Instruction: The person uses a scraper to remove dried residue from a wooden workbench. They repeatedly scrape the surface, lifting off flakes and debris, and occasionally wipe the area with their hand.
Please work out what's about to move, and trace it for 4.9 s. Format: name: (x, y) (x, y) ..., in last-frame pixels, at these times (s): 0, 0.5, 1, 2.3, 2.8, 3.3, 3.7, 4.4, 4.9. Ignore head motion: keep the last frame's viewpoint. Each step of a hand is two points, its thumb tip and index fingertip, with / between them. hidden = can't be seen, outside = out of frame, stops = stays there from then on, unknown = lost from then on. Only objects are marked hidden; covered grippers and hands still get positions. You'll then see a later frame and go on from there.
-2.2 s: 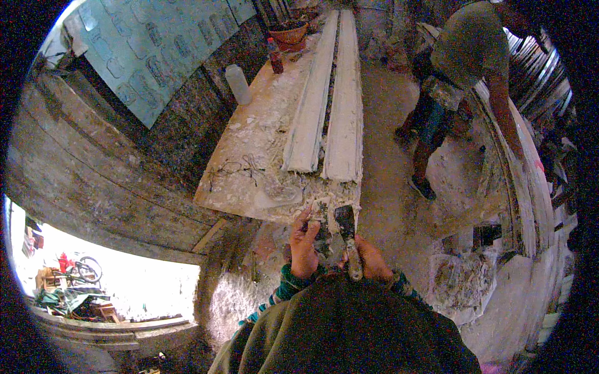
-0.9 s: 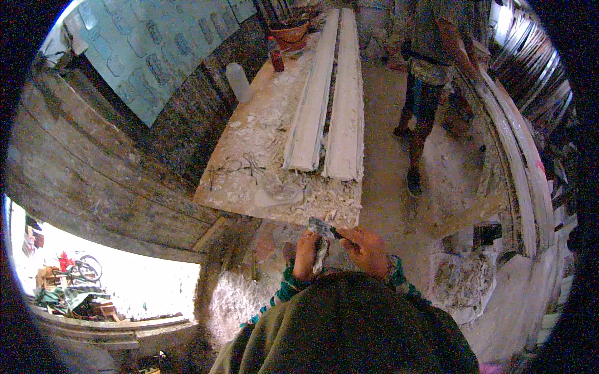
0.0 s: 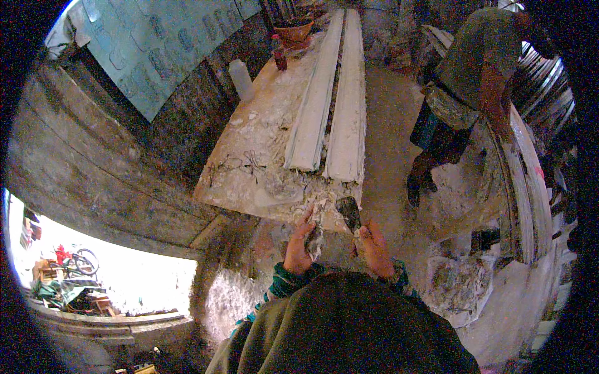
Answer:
metal scraper with plaster-coated handle: (355, 227) (336, 239) (327, 244) (321, 247) (321, 242) (319, 252) (367, 212) (370, 232) (361, 230)
dark plaster-crusted profile template: (315, 229) (318, 231) (316, 230) (314, 227) (306, 243) (312, 225) (296, 212) (283, 187) (284, 188)
left hand: (313, 225)/(314, 208) (315, 219)/(318, 207) (313, 221)/(319, 212) (309, 223)/(317, 217) (308, 225)/(317, 216) (304, 217)/(307, 205) (287, 209)/(285, 196) (278, 205)/(272, 190) (269, 221)/(267, 215)
right hand: (361, 228)/(355, 230) (342, 241)/(342, 239) (336, 247)/(339, 250) (323, 251)/(323, 251) (324, 247)/(321, 252) (325, 249)/(324, 257) (368, 224)/(376, 214) (370, 244)/(375, 236) (361, 243)/(367, 227)

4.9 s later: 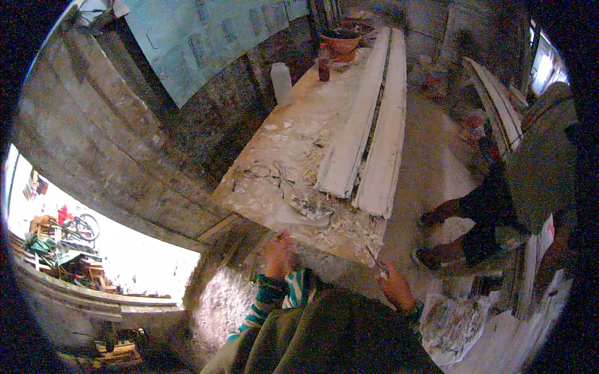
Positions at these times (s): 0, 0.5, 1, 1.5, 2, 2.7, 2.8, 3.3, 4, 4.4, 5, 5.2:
metal scraper with plaster-coated handle: (378, 265) (354, 238) (356, 251) (355, 246) (354, 229) (365, 276) (368, 277) (375, 266) (370, 278) (374, 277) (384, 264) (376, 274)
translucent white plastic profile template: (315, 134) (315, 134) (315, 134) (315, 134) (306, 153) (365, 254) (365, 260) (364, 266) stops
left hand: (288, 238)/(286, 231) (284, 184)/(285, 177) (323, 148)/(316, 132) (321, 145)/(314, 136) (301, 155)/(323, 158) (349, 252)/(364, 257) (348, 259)/(363, 264) (349, 263)/(364, 265) (348, 263)/(365, 264) (352, 262)/(367, 263) stops
right hand: (376, 278)/(384, 263) (354, 256)/(362, 238) (346, 257)/(361, 248) (343, 253)/(359, 245) (347, 236)/(360, 224) (361, 290)/(367, 275) (364, 291)/(369, 278) (373, 277)/(375, 271) (369, 291)/(371, 280) (372, 289)/(377, 277) (373, 276)/(380, 266) (368, 284)/(378, 274)

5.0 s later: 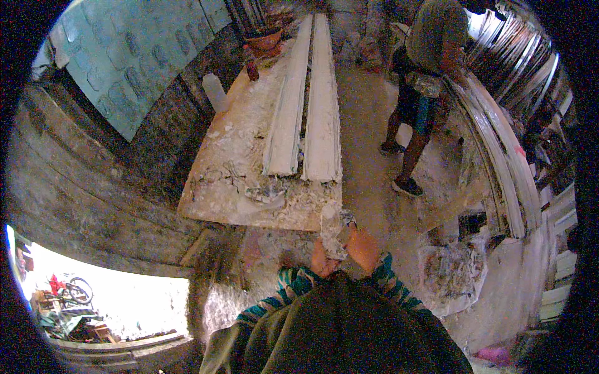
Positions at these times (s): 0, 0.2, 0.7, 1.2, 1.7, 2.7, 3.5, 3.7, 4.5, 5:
metal scraper with plaster-coated handle: (352, 225) (348, 238) (351, 230) (351, 233) (340, 217) (344, 233) (358, 232) (356, 235) (342, 245) (340, 234)
translucent white plastic profile template: (333, 230) (333, 231) (334, 230) (334, 230) (331, 230) (330, 231) (323, 216) (328, 224) (330, 234) (330, 234)
left hand: (323, 234)/(338, 231) (323, 234)/(339, 230) (323, 234)/(339, 231) (322, 235)/(338, 232) (321, 235)/(337, 231) (322, 235)/(336, 233) (300, 218)/(317, 216) (329, 240)/(330, 228) (337, 254)/(327, 237) (337, 254)/(331, 242)
right hand: (345, 240)/(350, 229) (344, 249)/(350, 237) (344, 244)/(350, 231) (351, 247)/(351, 233) (339, 230)/(338, 222) (345, 247)/(345, 236) (347, 244)/(352, 237) (343, 248)/(347, 240) (347, 257)/(341, 246) (343, 247)/(341, 236)

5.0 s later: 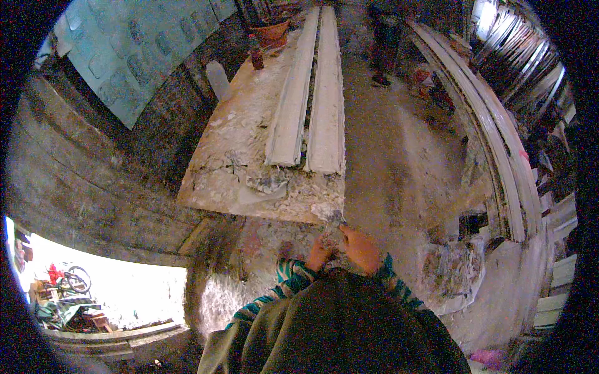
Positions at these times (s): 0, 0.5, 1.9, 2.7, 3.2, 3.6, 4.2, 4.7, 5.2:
metal scraper with plaster-coated handle: (342, 227) (335, 219) (325, 218) (331, 224) (347, 237) (348, 238) (357, 226) (333, 242) (328, 245)
left hand: (337, 247)/(332, 235) (336, 244)/(333, 234) (328, 242)/(327, 232) (331, 246)/(328, 234) (333, 247)/(329, 234) (332, 245)/(330, 235) (327, 244)/(331, 236) (316, 235)/(332, 239) (313, 236)/(321, 242)
right hand: (344, 241)/(342, 229) (339, 234)/(337, 223) (331, 234)/(326, 223) (336, 238)/(332, 227) (350, 249)/(347, 237) (350, 251)/(348, 238) (354, 233)/(353, 223) (339, 254)/(336, 240) (338, 259)/(333, 245)

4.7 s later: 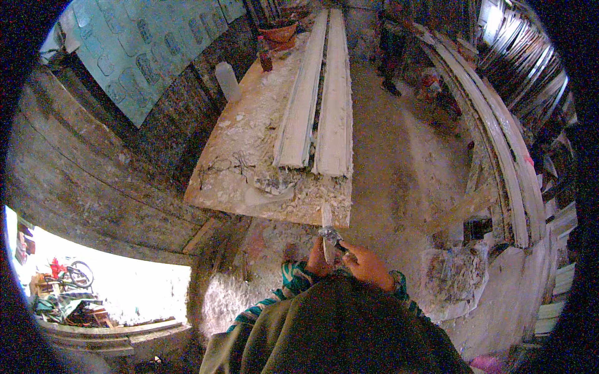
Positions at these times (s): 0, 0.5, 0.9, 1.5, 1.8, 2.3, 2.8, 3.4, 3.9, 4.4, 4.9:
metal scraper with plaster-coated handle: (339, 244) (334, 247) (332, 240) (340, 232) (338, 235) (348, 218) (342, 223) (337, 228) (339, 223) (337, 244) (353, 220)
left hand: (322, 237)/(337, 242) (319, 238)/(326, 244) (321, 238)/(324, 242) (322, 237)/(324, 234) (317, 232)/(324, 233) (324, 242)/(326, 234) (323, 241)/(324, 237) (310, 234)/(316, 232) (310, 233)/(323, 235) (316, 246)/(319, 229) (322, 249)/(324, 235)
right hand: (344, 257)/(341, 242) (344, 262)/(339, 248) (341, 250)/(341, 241) (342, 248)/(347, 245) (344, 243)/(348, 240) (341, 238)/(344, 233) (343, 234)/(347, 229) (342, 230)/(343, 230) (341, 227)/(345, 229) (343, 248)/(347, 240) (354, 232)/(359, 231)

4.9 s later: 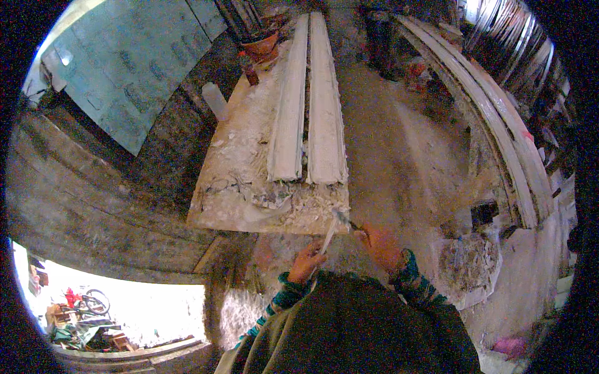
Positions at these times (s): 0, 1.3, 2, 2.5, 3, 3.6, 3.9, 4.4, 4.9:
metal scraper with plaster-coated handle: (352, 225) (349, 236) (347, 250) (346, 244) (345, 248) (348, 238) (350, 239) (350, 236) (349, 234)
left hand: (325, 257)/(327, 243) (313, 259)/(326, 244) (317, 237)/(338, 238) (321, 241)/(339, 240) (321, 242)/(337, 242) (322, 239)/(342, 239) (320, 239)/(340, 239) stops
right hand: (354, 238)/(360, 235) (356, 237)/(359, 237) (353, 262)/(348, 251) (351, 257)/(346, 246) (349, 260)/(346, 247) (350, 252)/(349, 242) stops

